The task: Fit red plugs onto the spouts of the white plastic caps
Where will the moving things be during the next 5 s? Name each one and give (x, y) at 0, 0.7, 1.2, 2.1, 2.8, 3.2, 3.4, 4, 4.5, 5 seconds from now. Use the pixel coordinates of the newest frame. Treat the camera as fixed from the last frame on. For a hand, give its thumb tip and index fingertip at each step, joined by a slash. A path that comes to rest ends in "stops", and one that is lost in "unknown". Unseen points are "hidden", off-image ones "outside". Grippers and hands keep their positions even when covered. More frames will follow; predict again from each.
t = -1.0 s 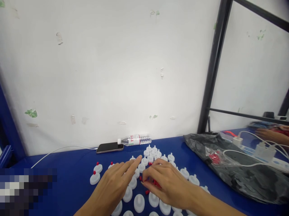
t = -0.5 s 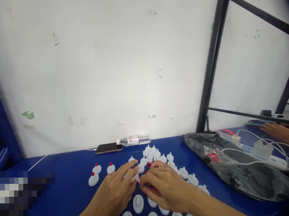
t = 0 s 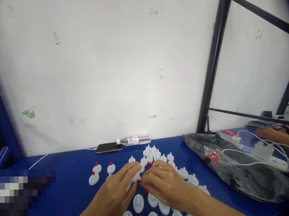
white plastic spout cap: (136, 176) (137, 172) (137, 173) hidden hidden hidden hidden hidden hidden (107, 160)
left hand: (133, 180)/(141, 167) (142, 187)/(145, 170) (141, 186)/(144, 174) (142, 194)/(149, 171) (140, 189)/(147, 173) (137, 190)/(146, 171) (137, 189)/(145, 171) (136, 185)/(143, 168) (115, 153)/(116, 155) (108, 153)/(111, 156)
right hand: (144, 183)/(144, 185) (146, 185)/(137, 185) (149, 188)/(135, 188) (150, 185)/(138, 192) (148, 184)/(137, 192) (146, 188)/(138, 193) (148, 186)/(138, 193) (149, 182)/(138, 184) (152, 178)/(141, 176) (150, 178)/(141, 177)

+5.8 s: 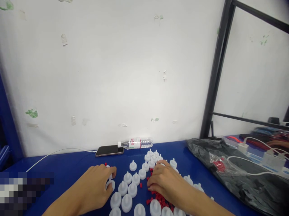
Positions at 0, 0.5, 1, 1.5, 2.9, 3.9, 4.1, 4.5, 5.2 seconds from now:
white plastic spout cap: (111, 185) (110, 185) (126, 174) (139, 188) (141, 187) (115, 161) (115, 164) (111, 165) hidden
left hand: (108, 181)/(114, 180) (107, 187)/(111, 185) (126, 177)/(131, 166) (142, 193)/(143, 181) (145, 204)/(151, 183) (120, 156)/(121, 152) (120, 159)/(121, 158) (119, 157)/(119, 166) (114, 169)/(120, 169)
right hand: (149, 188)/(152, 191) (151, 179)/(152, 186) (148, 179)/(146, 181) (149, 185)/(146, 186) (148, 199)/(141, 199) (150, 195)/(136, 185) (150, 197)/(136, 189) (148, 188)/(138, 184) (147, 200)/(150, 202)

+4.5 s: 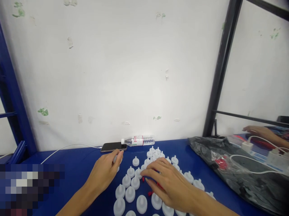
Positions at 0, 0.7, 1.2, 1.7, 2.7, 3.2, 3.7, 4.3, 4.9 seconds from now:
white plastic spout cap: (116, 159) hidden hidden hidden hidden hidden (115, 177) stops
white plastic spout cap: (131, 173) (131, 173) (131, 173) (131, 173) (130, 171) (136, 178) (140, 180) (139, 178) (139, 174)
left hand: (122, 153)/(122, 161) (118, 163)/(124, 164) (129, 172)/(126, 178) (130, 167)/(128, 172) (131, 169)/(137, 168) (137, 177)/(143, 173) (139, 184)/(149, 169) (143, 181)/(149, 173) (145, 180)/(143, 165)
right hand: (149, 181)/(140, 177) (148, 191)/(152, 194) (151, 195)/(153, 197) (153, 193)/(152, 198) (153, 183)/(142, 185) (151, 185)/(143, 186) (154, 181)/(146, 185) (155, 177)/(148, 180) (155, 179)/(149, 184)

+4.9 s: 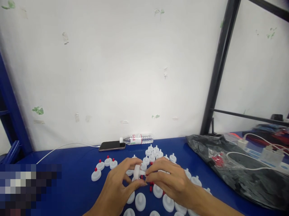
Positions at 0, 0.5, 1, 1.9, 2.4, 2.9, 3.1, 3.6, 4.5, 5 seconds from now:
white plastic spout cap: (137, 172) (140, 175) (140, 179) (122, 160) stops
white plastic spout cap: (137, 172) (137, 172) (137, 172) (137, 172) (137, 172) (137, 172) (137, 172) (137, 172) (134, 176) (131, 160)
left hand: (143, 178)/(142, 163) (150, 184)/(148, 168) (146, 197)/(159, 181) (129, 158)/(130, 157) (131, 160)/(132, 158) (133, 163)/(134, 170) (132, 164)/(133, 173) (136, 171)/(138, 164) (135, 172)/(138, 173) (130, 158)/(131, 159)
right hand: (154, 177)/(148, 182) (152, 182)/(144, 186) (152, 184)/(145, 191) (151, 186)/(142, 188) (149, 189)/(142, 190) (150, 187)/(142, 189) (150, 177)/(142, 174) (149, 171)/(156, 180) (153, 174)/(153, 177) (154, 175)/(156, 174)

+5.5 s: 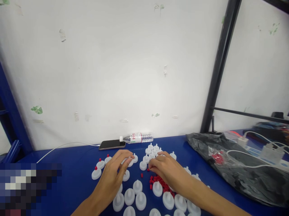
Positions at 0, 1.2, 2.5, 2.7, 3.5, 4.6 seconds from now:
white plastic spout cap: (130, 161) (137, 176) (140, 170) (142, 171) (143, 174) (139, 168)
small red plug: hidden (146, 175) (141, 177) (141, 180) (141, 180) (139, 174)
left hand: (130, 158)/(135, 158) (144, 180)/(144, 174) (143, 177)/(145, 165) (146, 180)/(145, 164) (145, 183)/(148, 163) (143, 175)/(143, 160)
right hand: (152, 166)/(151, 170) (147, 177)/(142, 173) (148, 179)/(141, 174) (148, 177)/(141, 171) (147, 180)/(142, 168) (147, 178)/(141, 168)

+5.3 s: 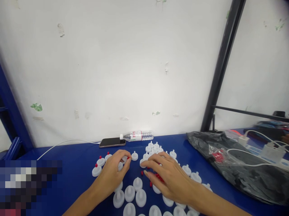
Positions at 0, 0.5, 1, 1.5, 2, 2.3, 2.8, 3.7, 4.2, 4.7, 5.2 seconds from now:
left hand: (131, 158)/(134, 158) (128, 159)/(132, 160) (126, 162)/(132, 162) (126, 163)/(132, 165) (126, 163)/(133, 164) (126, 164)/(134, 164) (127, 164)/(133, 163) (126, 160)/(129, 159) (129, 165)/(131, 168) (123, 163)/(124, 166) (123, 169)/(126, 169)
right hand: (148, 173)/(141, 167) (152, 163)/(152, 163) (155, 167)/(154, 167) (154, 168)/(155, 167) (160, 164)/(159, 163) (159, 166)/(158, 166) (159, 165)/(158, 167) (153, 163)/(150, 165) (150, 168)/(149, 170) (159, 162)/(159, 163) (158, 165)/(160, 167)

